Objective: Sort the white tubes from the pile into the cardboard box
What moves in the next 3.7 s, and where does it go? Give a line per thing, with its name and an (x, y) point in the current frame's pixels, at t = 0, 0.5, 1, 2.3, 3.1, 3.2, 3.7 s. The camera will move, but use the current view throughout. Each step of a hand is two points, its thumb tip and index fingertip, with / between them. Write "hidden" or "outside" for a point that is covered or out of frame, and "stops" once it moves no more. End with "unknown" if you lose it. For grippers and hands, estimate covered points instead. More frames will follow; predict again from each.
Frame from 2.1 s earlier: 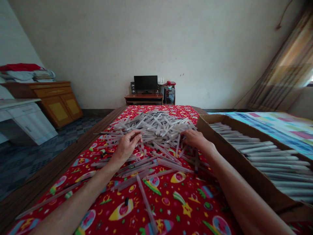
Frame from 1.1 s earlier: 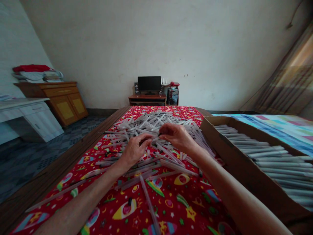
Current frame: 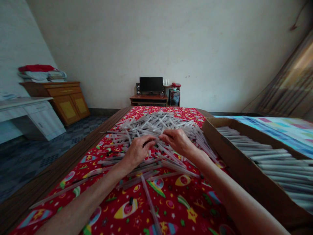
translucent white tube: (154, 139) (154, 139) (154, 138) (140, 139) (141, 139) stops
left hand: (154, 142)/(158, 142) (153, 141)/(157, 140) (153, 141)/(157, 140) (139, 128)/(139, 131) (130, 124)/(127, 129) (130, 124)/(126, 130) (131, 122)/(129, 132)
right hand: (160, 136)/(165, 143) (160, 135)/(165, 145) (160, 134)/(164, 145) (175, 143)/(174, 145) (152, 149)/(152, 150) (151, 148)/(152, 149) (151, 146)/(152, 150)

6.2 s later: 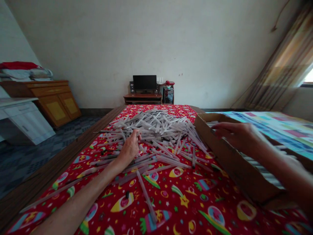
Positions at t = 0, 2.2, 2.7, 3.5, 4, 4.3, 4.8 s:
translucent white tube: hidden (145, 140) (142, 135) (140, 135) (142, 136) stops
left hand: (137, 139)/(142, 135) (150, 139)/(153, 140) (145, 133)/(148, 134) (143, 132)/(144, 132) (145, 133)/(146, 133) stops

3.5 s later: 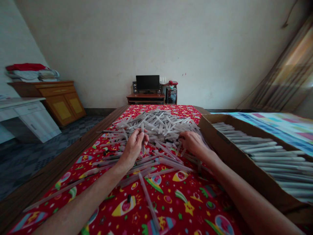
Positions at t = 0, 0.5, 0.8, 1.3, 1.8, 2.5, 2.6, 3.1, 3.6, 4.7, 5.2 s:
translucent white tube: (143, 136) (144, 137) (145, 138) (145, 138) (150, 136) (157, 139) (157, 139) (158, 139) stops
left hand: (146, 133)/(147, 133) (148, 134)/(149, 134) (149, 136)/(149, 135) (149, 136)/(150, 135) (152, 137)/(155, 137) (157, 143)/(161, 140) stops
right hand: (182, 140)/(181, 141) (182, 145)/(181, 144) (179, 147)/(180, 146) (175, 144)/(173, 143) (166, 135)/(168, 143) (169, 137)/(165, 137) (169, 137)/(165, 137) (168, 138)/(165, 139) (167, 135)/(168, 142) (167, 136)/(172, 148) (167, 135)/(171, 145)

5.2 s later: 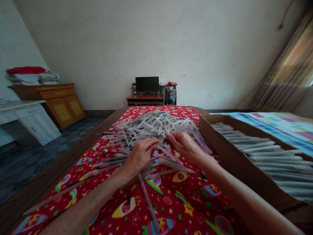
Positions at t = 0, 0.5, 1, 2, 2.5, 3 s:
translucent white tube: (158, 138) (158, 140) (147, 137) (143, 143) (145, 144) (144, 153)
left hand: (156, 145)/(161, 143) (156, 145)/(161, 142) (150, 138)/(152, 138) (133, 128)/(129, 134) (132, 125)/(130, 136) (131, 127)/(129, 142)
right hand: (166, 136)/(170, 146) (164, 139)/(166, 143) (167, 141)/(169, 150) (157, 156)/(157, 157) (158, 154)/(158, 157) (150, 161)/(154, 167)

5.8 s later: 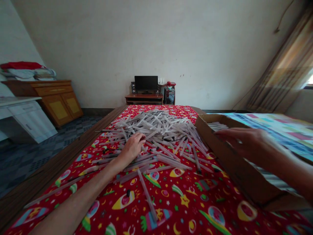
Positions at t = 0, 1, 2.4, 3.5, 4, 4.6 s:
translucent white tube: hidden (150, 135) (151, 135) (152, 145) stops
left hand: (144, 141)/(147, 140) (148, 138)/(148, 138) (156, 136)/(157, 136) (151, 147)/(152, 145) stops
right hand: (212, 138)/(206, 137) (178, 131)/(171, 131) (174, 130)/(172, 121) (170, 144)/(171, 147) (160, 150)/(159, 147) (161, 146)/(159, 145)

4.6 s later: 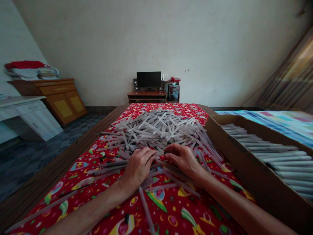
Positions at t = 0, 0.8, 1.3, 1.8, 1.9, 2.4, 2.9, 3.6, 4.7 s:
translucent white tube: (156, 154) (160, 153) (160, 153) (160, 156) (161, 157) (160, 154) (160, 155) (160, 156) (155, 144)
left hand: (155, 156)/(158, 154) (155, 155)/(158, 151) (155, 156)/(158, 153) (156, 158)/(159, 155) (156, 158)/(159, 155) (156, 157)/(158, 153) (155, 158)/(158, 154) (155, 158)/(158, 155) (146, 141)/(145, 142)
right hand: (166, 155)/(164, 153) (169, 149)/(170, 158) (166, 152)/(171, 169) (167, 152)/(172, 161) (167, 151)/(172, 160) (167, 151)/(173, 164) (166, 153)/(170, 165) (166, 155)/(169, 163) (177, 142)/(178, 145)

